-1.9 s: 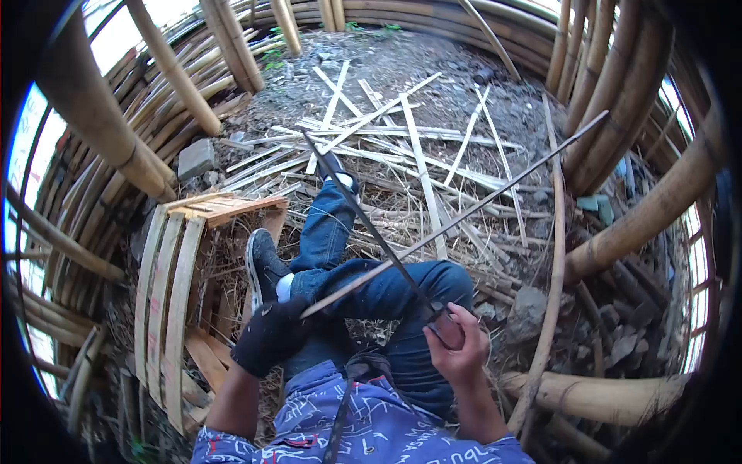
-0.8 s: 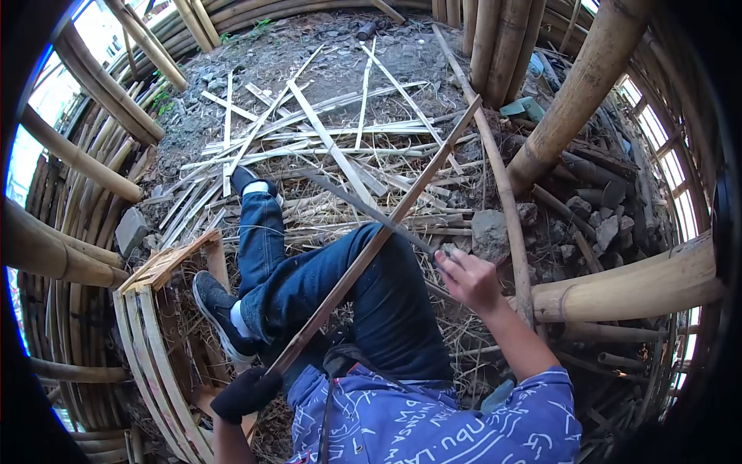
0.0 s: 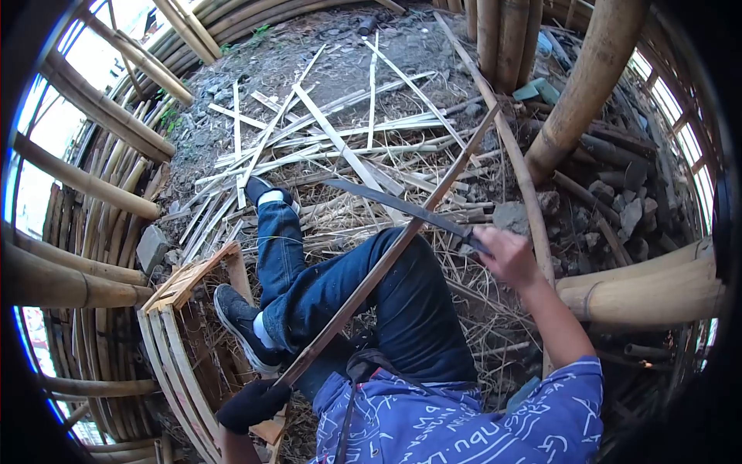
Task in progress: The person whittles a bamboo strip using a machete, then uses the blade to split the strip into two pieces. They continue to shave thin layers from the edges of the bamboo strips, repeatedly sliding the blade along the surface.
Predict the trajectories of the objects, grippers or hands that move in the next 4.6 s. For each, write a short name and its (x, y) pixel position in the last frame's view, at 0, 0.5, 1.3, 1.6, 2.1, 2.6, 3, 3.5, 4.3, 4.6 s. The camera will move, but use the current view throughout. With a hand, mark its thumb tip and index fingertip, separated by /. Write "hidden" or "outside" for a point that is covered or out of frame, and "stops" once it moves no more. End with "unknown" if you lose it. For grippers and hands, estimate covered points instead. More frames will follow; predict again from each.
machete with dark handle: (410, 210) (372, 240) (380, 222) (428, 178) (389, 203) (418, 176) (389, 201) (385, 212) stops
left hand: (286, 384)/(288, 396) (275, 384)/(273, 398) (275, 384)/(268, 392) (278, 388)/(271, 395) (278, 384)/(272, 389) (275, 388)/(272, 391) (275, 385)/(272, 388) (279, 395)/(276, 396) (279, 399)/(276, 401) (278, 402)/(274, 405)
right hand: (480, 248)/(473, 231) (437, 257)/(463, 252) (437, 247)/(464, 241) (453, 212)/(472, 220) (443, 231)/(472, 227) (453, 221)/(477, 226) (437, 241)/(465, 241) (445, 241)/(470, 240) (439, 258)/(466, 251) (441, 258)/(470, 254)

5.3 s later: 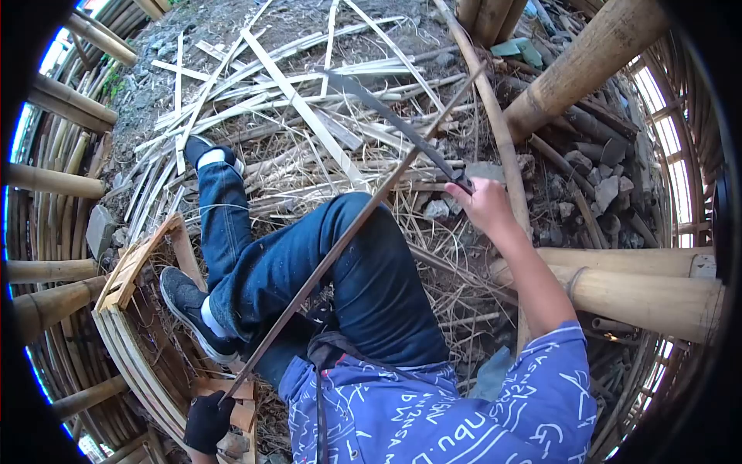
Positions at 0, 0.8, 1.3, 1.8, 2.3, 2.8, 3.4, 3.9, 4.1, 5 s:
machete with dark handle: (406, 129) (417, 123) (396, 126) (298, 193) (251, 277) (273, 234) (445, 74) (507, 137) (427, 103) (323, 269)
long thin bamboo strip: (354, 229) (344, 230) (344, 230) (343, 247) (278, 314) (161, 311) (157, 291) (192, 299) (223, 256) (204, 222)
left hand: (229, 401)/(228, 404) (229, 408)/(228, 423) (232, 405)/(232, 420) (229, 399)/(225, 400) (239, 411)/(231, 406) (146, 394)/(137, 401) (134, 412)/(140, 427) (97, 342)/(97, 360) (90, 303)/(88, 324) (79, 211)/(58, 207)
right hand: (439, 197)/(465, 203) (449, 168)/(470, 180) (440, 190)/(462, 201) (395, 256)/(433, 258) (319, 351)/(341, 361) (344, 328)/(360, 333) (432, 210)/(435, 202) (478, 240)/(487, 217) (468, 214)/(480, 181) (417, 267)/(424, 264)

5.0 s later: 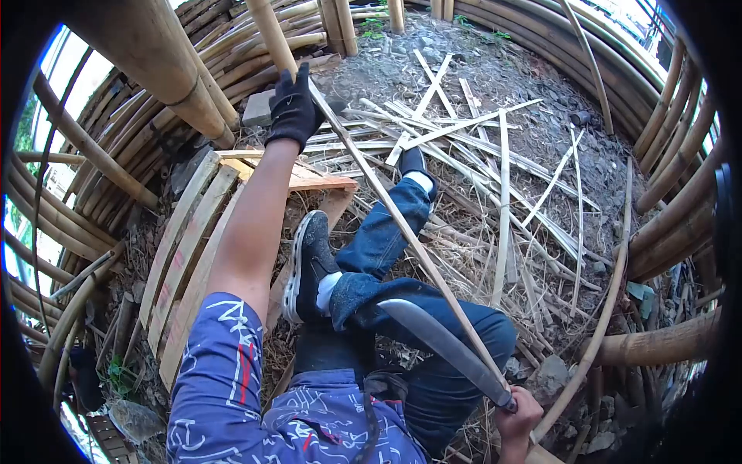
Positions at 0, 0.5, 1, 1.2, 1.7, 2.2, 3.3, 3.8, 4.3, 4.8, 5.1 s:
machete with dark handle: (450, 346) (407, 337) (471, 320) (515, 309) (576, 336) (559, 319) (513, 315) (519, 314) (481, 343) (458, 324) (492, 325)
long thin bamboo strip: (408, 233) (437, 263) (455, 289) (464, 270) (478, 201) (492, 342) (467, 368) (446, 372) (443, 375) (480, 369) (489, 362)
left hand: (320, 95)/(308, 66) (432, 222)/(435, 223) (467, 305)/(472, 277) (472, 278)/(475, 261) (540, 163)/(522, 181) (458, 374)/(451, 376) (406, 394)/(409, 377) (339, 410)/(335, 407) (393, 400)/(384, 406) (440, 392)/(428, 404) (448, 394)/(440, 393)
right hand: (506, 394)/(511, 396) (465, 389)/(473, 385) (457, 397)/(461, 390) (460, 395)/(463, 387) (499, 404)/(499, 402) (511, 394)/(516, 399) (487, 385)/(485, 388) (490, 380)/(485, 386) (469, 390)/(471, 395) (460, 402)/(468, 405) (471, 396)/(465, 404)

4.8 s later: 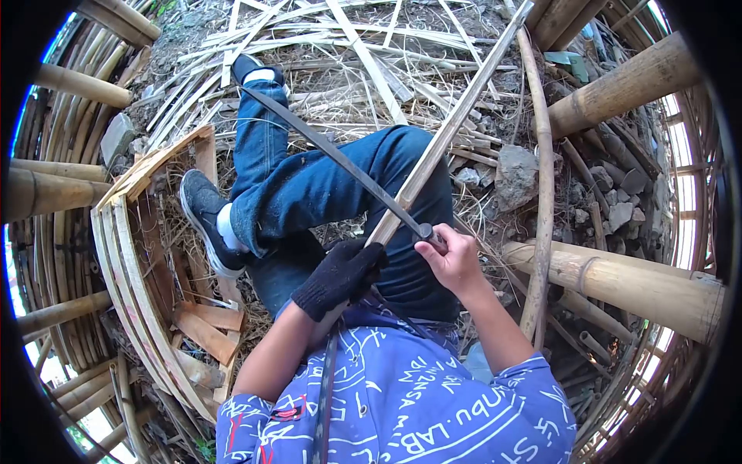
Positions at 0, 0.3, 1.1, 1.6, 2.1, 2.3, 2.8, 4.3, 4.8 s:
machete with dark handle: (345, 162) (386, 139) (397, 132) (409, 129) (290, 199) (295, 218) (305, 211) (299, 211) (300, 231)
long thin bamboo strip: (408, 193) (415, 179) (390, 221) (390, 235) (404, 219) (399, 216) (404, 209) (407, 204) (393, 203)
left hand: (381, 243)/(382, 264) (393, 240)/(389, 245) (320, 314)/(315, 304) (338, 329)/(343, 333) (362, 303)/(365, 297) (365, 296)/(367, 291) (371, 298)/(368, 290) (376, 281)/(379, 283) (358, 286)/(360, 276)
right hand: (412, 242)/(431, 240) (419, 227)/(427, 240) (424, 235)/(435, 240) (430, 227)/(438, 244) (386, 291)/(410, 276) (388, 284)/(417, 267) (394, 269)/(425, 253) (385, 278)/(411, 265) (384, 282)/(418, 269)

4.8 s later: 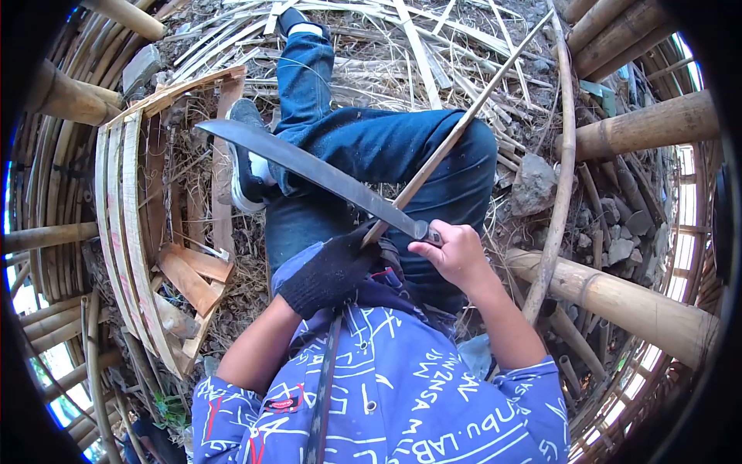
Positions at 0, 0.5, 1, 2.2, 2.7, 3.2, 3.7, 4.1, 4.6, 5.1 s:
machete with dark handle: (327, 176) (334, 172) (345, 163) (376, 149) (417, 139) (428, 124) (450, 118) (434, 115) (409, 129) (423, 115)
long thin bamboo strip: (429, 168) (444, 170) (446, 172) (443, 169) (443, 170) (442, 171) (444, 169) (444, 165) (440, 170) (437, 172)
right hand: (405, 245)/(439, 242) (412, 252)/(447, 245) (422, 248)/(452, 244) (427, 248)/(458, 245) (440, 226)/(466, 230) (456, 207)/(480, 216) (471, 192)/(493, 203) (477, 188)/(499, 201) (471, 194)/(501, 201) (478, 174)/(506, 186)

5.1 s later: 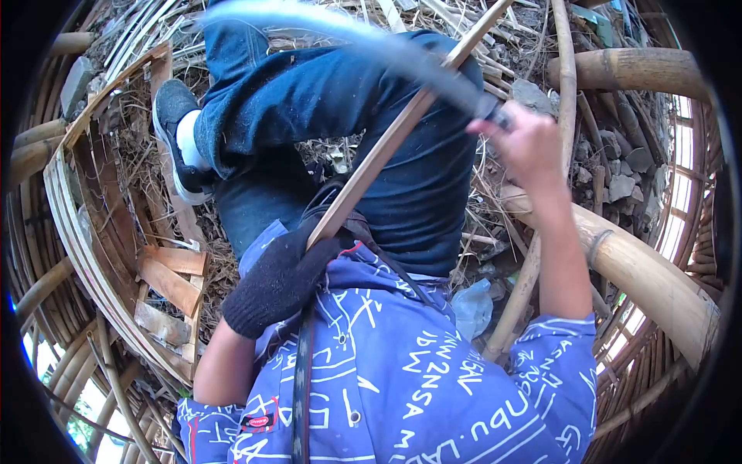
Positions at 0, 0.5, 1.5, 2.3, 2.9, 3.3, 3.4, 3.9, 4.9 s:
machete with dark handle: (377, 44) (407, 45) (440, 21) (260, 75) (265, 90) (279, 90) (311, 57) (295, 81) (323, 57)
long thin bamboo strip: (406, 122) (398, 117) (398, 83) (406, 59) (407, 64) (401, 69) (397, 72) (394, 86) (402, 72)
left hand: (341, 226)/(342, 227) (333, 230)/(331, 236) (336, 230)/(325, 246) (352, 240)/(339, 219) (360, 236)/(345, 212) (360, 242)/(341, 213) (361, 242)/(342, 212) (348, 261)/(322, 236) (338, 239)/(319, 220)
right hand: (465, 119)/(503, 129) (458, 118)/(494, 129) (455, 144)/(451, 172) (367, 193)/(405, 197) (374, 188)/(422, 182) (397, 162)/(438, 164) (411, 141)/(449, 148) (413, 141)/(455, 147) (406, 141)/(449, 150)

